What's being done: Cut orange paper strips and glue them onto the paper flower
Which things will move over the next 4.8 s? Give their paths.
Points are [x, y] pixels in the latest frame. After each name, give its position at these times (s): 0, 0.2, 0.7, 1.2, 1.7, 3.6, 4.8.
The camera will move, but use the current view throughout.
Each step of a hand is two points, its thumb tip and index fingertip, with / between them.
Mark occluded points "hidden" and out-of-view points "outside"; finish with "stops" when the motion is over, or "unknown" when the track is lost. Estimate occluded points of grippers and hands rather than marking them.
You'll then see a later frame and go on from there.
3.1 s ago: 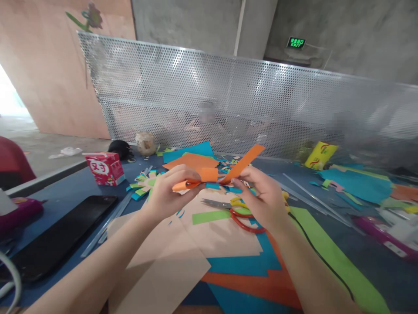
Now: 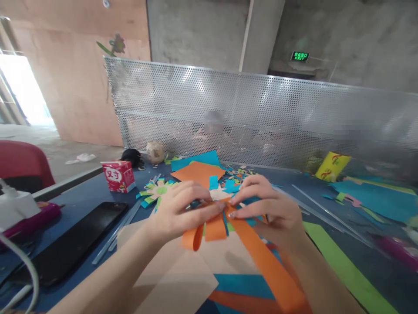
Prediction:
blue, beige and orange paper flower: [217, 200] [214, 200] [215, 200] [223, 211] [222, 217] [216, 208] [218, 209]
left hand: [209, 210]/[223, 208] [211, 212]/[219, 219] [207, 211]/[221, 207] [221, 199]/[217, 193] [222, 200]/[220, 194] [217, 194]/[213, 188] [218, 194]/[213, 191]
right hand: [243, 214]/[235, 219] [245, 218]/[236, 227] [245, 215]/[234, 217] [236, 195]/[236, 195] [231, 196]/[229, 196] unknown

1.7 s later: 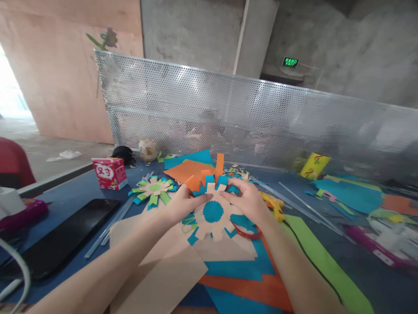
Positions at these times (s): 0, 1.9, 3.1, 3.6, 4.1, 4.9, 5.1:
blue, beige and orange paper flower: [212, 210] [208, 203] [209, 203] [209, 203] [207, 196] [202, 184] [203, 185]

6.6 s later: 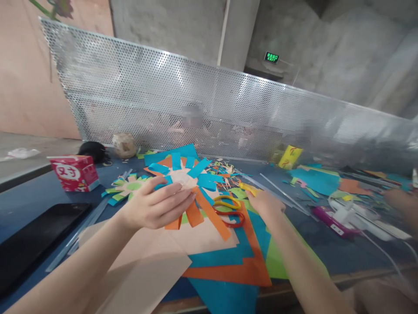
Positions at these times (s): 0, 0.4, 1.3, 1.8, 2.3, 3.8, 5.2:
blue, beige and orange paper flower: [183, 180] [181, 179] [177, 179] [181, 183] [181, 183] [181, 181] [190, 175]
yellow hot glue gun: [249, 189] [247, 188] [243, 162] [243, 176] [244, 176] [241, 177] [251, 185]
left hand: [182, 197]/[191, 200] [181, 198]/[191, 200] [180, 196]/[189, 198] [183, 198]/[190, 204] [184, 197]/[190, 202] [183, 194]/[190, 200] [176, 178]/[177, 172]
right hand: [249, 190]/[260, 198] [245, 190]/[255, 195] [232, 179]/[251, 165] [232, 190]/[247, 181] [233, 191]/[245, 183] [236, 189]/[244, 185] [252, 184]/[256, 186]

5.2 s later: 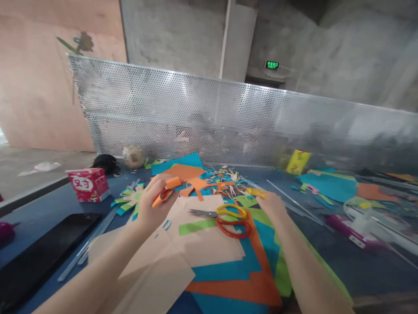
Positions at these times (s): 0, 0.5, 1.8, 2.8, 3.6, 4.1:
blue, beige and orange paper flower: [193, 184] [187, 189] [204, 197] [208, 195] [199, 195] [197, 210]
yellow hot glue gun: [257, 193] [259, 206] stops
left hand: [179, 188]/[180, 181] [177, 180]/[170, 175] [188, 206]/[179, 171] [177, 214]/[189, 213] [187, 215]/[190, 188] [176, 183]/[183, 180]
right hand: [257, 192]/[262, 194] [205, 185]/[211, 171] [219, 202]/[214, 196] [231, 202]/[221, 204] [220, 199]/[216, 198] [210, 200]/[216, 206]

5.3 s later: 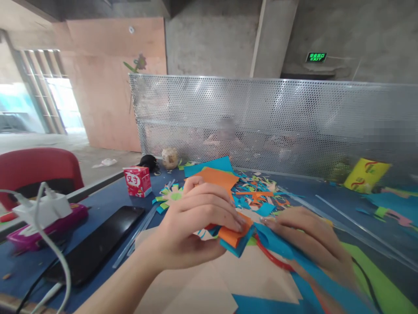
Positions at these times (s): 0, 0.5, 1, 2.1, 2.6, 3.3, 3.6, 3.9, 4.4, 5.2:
blue, beige and orange paper flower: [250, 221] [246, 225] [245, 216] [242, 238] [242, 238] [249, 224] [249, 223] [249, 225] [249, 225] [241, 237]
left hand: [232, 237]/[244, 234] [226, 236]/[231, 233] [228, 229]/[234, 196] [220, 191]/[218, 181] [218, 189]/[217, 180] [235, 244]/[247, 243] [234, 245]/[249, 241] [235, 246]/[246, 240] [236, 249]/[245, 242] [222, 192]/[222, 177]
right hand: [289, 238]/[268, 228] [280, 234]/[266, 227] [265, 227]/[264, 229] [254, 220]/[266, 229] [254, 219]/[261, 226] [279, 238]/[265, 233] [279, 241]/[265, 235] [279, 242]/[266, 237] [282, 243]/[265, 238] [254, 218]/[269, 231]

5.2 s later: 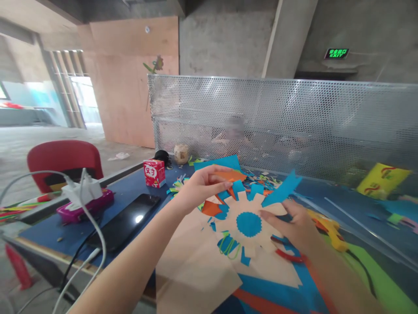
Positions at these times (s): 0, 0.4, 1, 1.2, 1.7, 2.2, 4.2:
blue, beige and orange paper flower: [248, 223] [247, 226] [246, 225] [246, 226] [246, 225] [246, 225] [260, 207]
left hand: [233, 183]/[233, 171] [230, 185]/[228, 172] [226, 174]/[226, 171] [227, 177]/[227, 174] stops
right hand: [261, 209]/[273, 222] [257, 211]/[265, 221] [259, 211]/[263, 218] [258, 212]/[264, 219] [258, 211]/[267, 222] [258, 211]/[268, 222] [279, 218]/[277, 230]

